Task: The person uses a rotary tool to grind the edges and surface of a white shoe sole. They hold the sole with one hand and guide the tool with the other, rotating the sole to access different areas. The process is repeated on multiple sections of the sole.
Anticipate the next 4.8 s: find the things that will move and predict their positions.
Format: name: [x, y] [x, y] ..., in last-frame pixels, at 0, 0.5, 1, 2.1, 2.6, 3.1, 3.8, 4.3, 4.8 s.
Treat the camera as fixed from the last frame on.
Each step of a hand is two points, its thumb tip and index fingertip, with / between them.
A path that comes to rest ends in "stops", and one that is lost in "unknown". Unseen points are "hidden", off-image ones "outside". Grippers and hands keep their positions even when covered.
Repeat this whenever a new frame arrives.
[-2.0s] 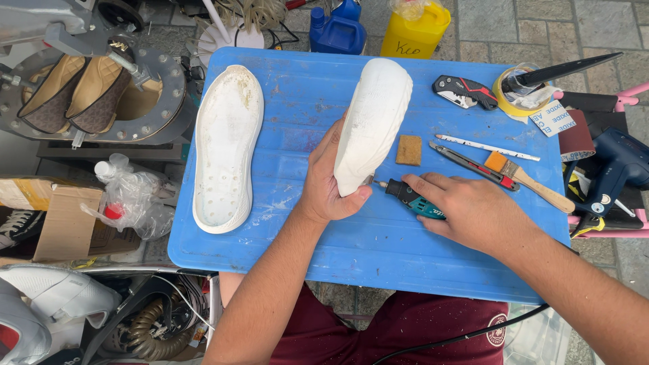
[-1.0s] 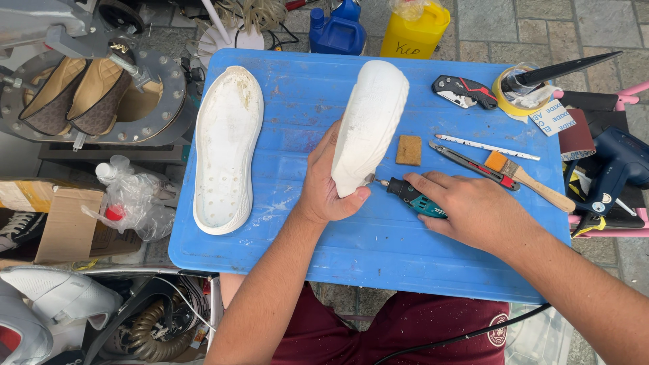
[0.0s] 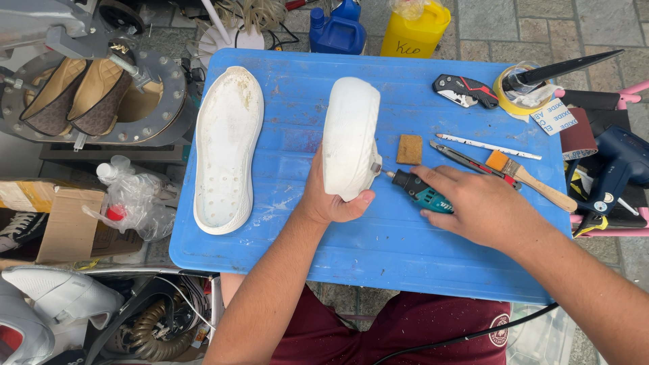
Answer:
white shoe sole: [351, 139] [366, 149] [372, 147] [328, 121] [318, 135] [324, 159] [319, 194] [305, 209] [316, 218]
teal and black rotary tool: [438, 202] [442, 200] [440, 200] [440, 186] [467, 199] [493, 201] [482, 203] [458, 208] [438, 200]
left hand: [373, 191]/[355, 122] [380, 191]/[361, 117] [378, 188]/[365, 117] [350, 141]/[336, 117] [304, 178]/[311, 106] [262, 232]/[338, 117] [274, 136]/[344, 162] [275, 123]/[338, 172] [296, 112]/[347, 166]
right hand: [424, 219]/[414, 168] [433, 216]/[418, 165] [432, 216]/[416, 168] [427, 200]/[426, 149] [448, 218]/[440, 165] [464, 219]/[468, 163] [461, 223]/[455, 167] [438, 228]/[424, 174] [425, 220]/[406, 166]

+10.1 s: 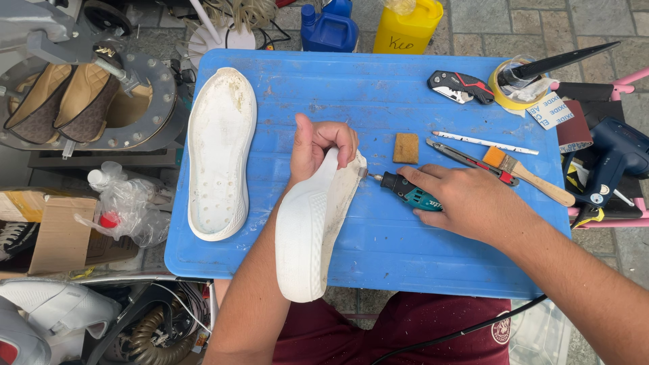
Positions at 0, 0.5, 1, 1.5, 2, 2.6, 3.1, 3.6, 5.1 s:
white shoe sole: [315, 223] [313, 223] [314, 225] [315, 224] [315, 224] [320, 241] [321, 251] [324, 252] [328, 250]
left hand: [289, 117]/[339, 164] [287, 119]/[337, 165] [290, 118]/[340, 165] [289, 119]/[338, 166] [289, 118]/[338, 164] [329, 156]/[344, 179] [351, 174]/[348, 190] [355, 173]/[351, 189] [356, 167]/[350, 186]

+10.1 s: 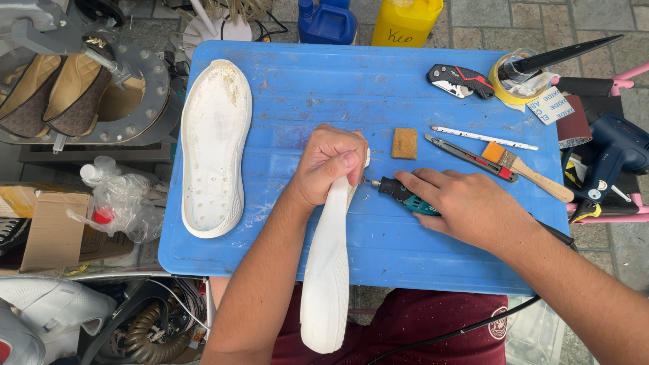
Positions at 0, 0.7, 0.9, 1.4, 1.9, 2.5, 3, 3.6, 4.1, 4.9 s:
white shoe sole: [329, 248] [329, 248] [329, 247] [330, 248] [332, 248] [331, 247] [311, 233] [347, 199] [342, 211] [346, 218]
teal and black rotary tool: [425, 206] [423, 205] [424, 202] [423, 203] [423, 207] [423, 209] [479, 192] [436, 163] [431, 167] [421, 171]
left hand: [353, 158]/[351, 181] [354, 156]/[349, 180] [354, 157]/[350, 179] [354, 159]/[350, 180] [355, 157]/[350, 180] [355, 157]/[352, 180] [336, 151]/[336, 170] [357, 149]/[323, 147] [367, 163]/[358, 155] [372, 154]/[361, 160]
right hand: [421, 221]/[395, 172] [419, 219]/[395, 172] [420, 216]/[398, 167] [419, 216]/[396, 168] [419, 221]/[394, 171] [421, 222]/[396, 175] [454, 211]/[458, 158] [444, 137]/[421, 123] [429, 142]/[411, 130] [419, 147]/[404, 133]

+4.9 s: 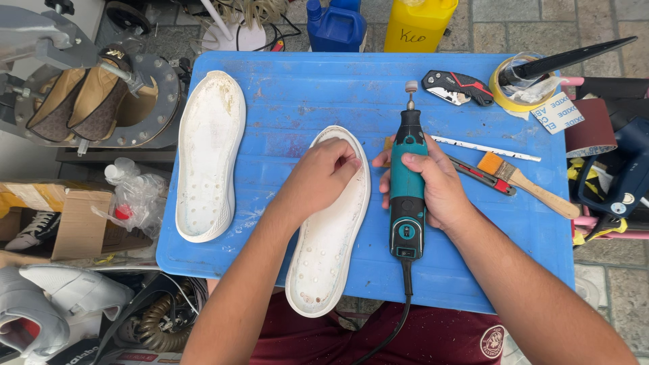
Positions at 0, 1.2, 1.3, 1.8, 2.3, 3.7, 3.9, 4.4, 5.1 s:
white shoe sole: [331, 225] [325, 208] [325, 208] [308, 185] [302, 190] [302, 190] [302, 190] [302, 190] [309, 182]
teal and black rotary tool: [409, 178] [412, 183] [413, 181] [404, 199] [397, 211] [387, 214] [404, 201] [450, 170] [426, 183]
left hand: [359, 161]/[350, 167] [397, 259]/[379, 237] [391, 256]/[376, 235] [339, 200]/[329, 176] [379, 129]/[395, 114] [377, 121]/[401, 122] [390, 131]/[397, 114] [421, 244]/[409, 204] [308, 193]/[273, 160]
right hand: [404, 155]/[394, 139] [413, 158]/[396, 139] [414, 156]/[397, 137] [413, 160]/[383, 164] [409, 173]/[379, 183] [371, 212]/[376, 177] [405, 177]/[393, 151] [473, 145]/[451, 125] [422, 165]/[414, 147]

